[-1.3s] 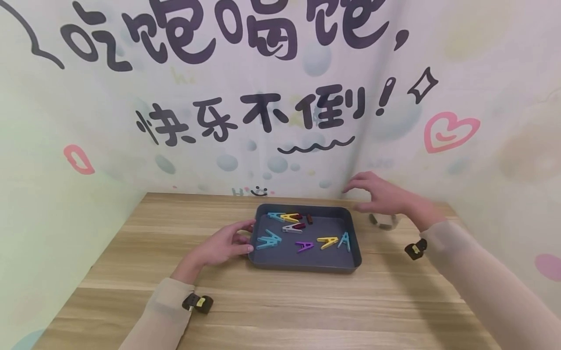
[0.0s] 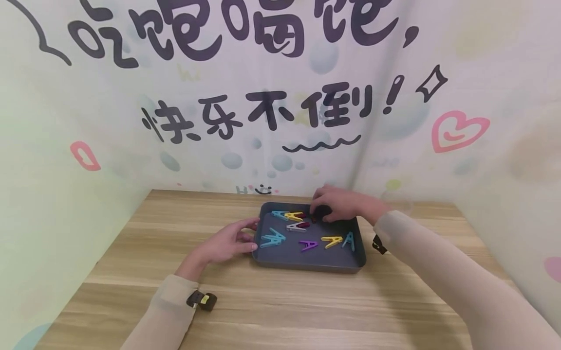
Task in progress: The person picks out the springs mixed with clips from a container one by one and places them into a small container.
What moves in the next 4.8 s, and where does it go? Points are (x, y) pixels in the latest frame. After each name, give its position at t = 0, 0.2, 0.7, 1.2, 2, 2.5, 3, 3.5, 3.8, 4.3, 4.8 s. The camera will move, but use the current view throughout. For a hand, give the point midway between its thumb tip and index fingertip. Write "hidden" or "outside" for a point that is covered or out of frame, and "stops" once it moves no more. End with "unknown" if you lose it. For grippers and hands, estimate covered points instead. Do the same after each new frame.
small dark red spring: (313, 219) (312, 218) (316, 218) (320, 217) (330, 213) (348, 205) (369, 199) (392, 197) (400, 198) (401, 199) hidden
right hand: (316, 217) (315, 219) (318, 222) (322, 219) (330, 213) (347, 206) (367, 203) (390, 201) (398, 201) (399, 202) (393, 198)

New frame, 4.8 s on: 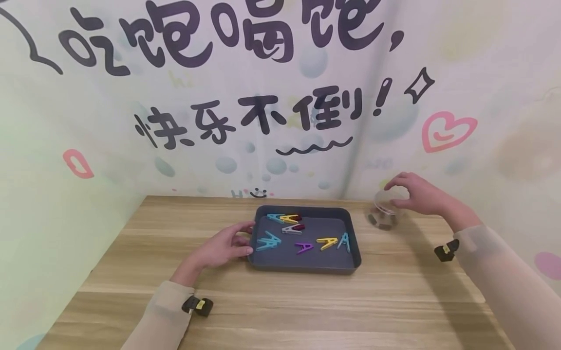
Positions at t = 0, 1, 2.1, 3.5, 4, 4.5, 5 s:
small dark red spring: (297, 217) (297, 217) (297, 217) (295, 216) (299, 216) (308, 213) (318, 210)
right hand: (386, 198) (358, 198) (316, 208) (297, 220) (300, 223) (308, 216) (317, 212)

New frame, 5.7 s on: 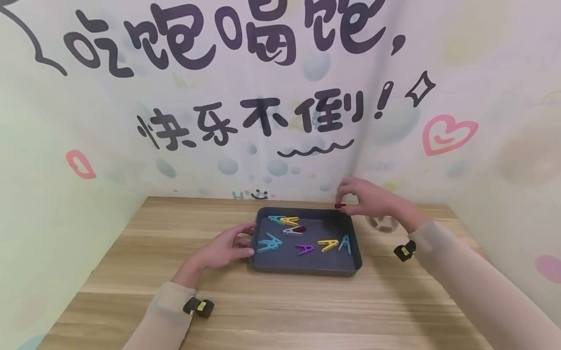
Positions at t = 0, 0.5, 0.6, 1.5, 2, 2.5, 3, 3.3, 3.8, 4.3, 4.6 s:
small dark red spring: (339, 205) (354, 202) (357, 201) (387, 201) (395, 202) hidden hidden hidden hidden hidden hidden
right hand: (339, 208) (353, 206) (356, 206) (385, 205) (393, 206) (388, 197) (370, 195) (360, 196) (343, 200) (326, 207) (317, 215)

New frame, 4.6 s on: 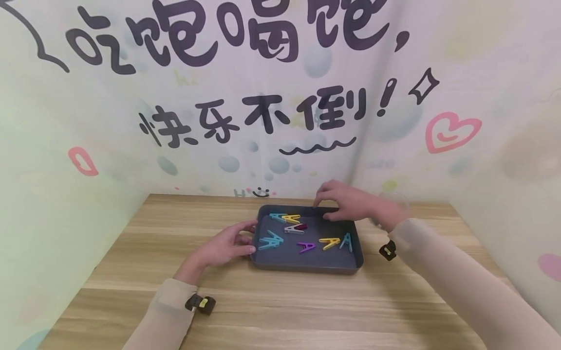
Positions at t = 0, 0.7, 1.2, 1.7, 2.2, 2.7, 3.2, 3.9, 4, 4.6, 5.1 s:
small dark red spring: (302, 227) (302, 227) (301, 227) (302, 227) (307, 228) (312, 224) (328, 214) (351, 207) (353, 206) (373, 202) (389, 199)
right hand: (319, 213) (305, 227) (304, 228) (303, 229) (307, 232) (313, 228) (328, 217) (350, 210) (353, 209) (371, 205) (387, 203)

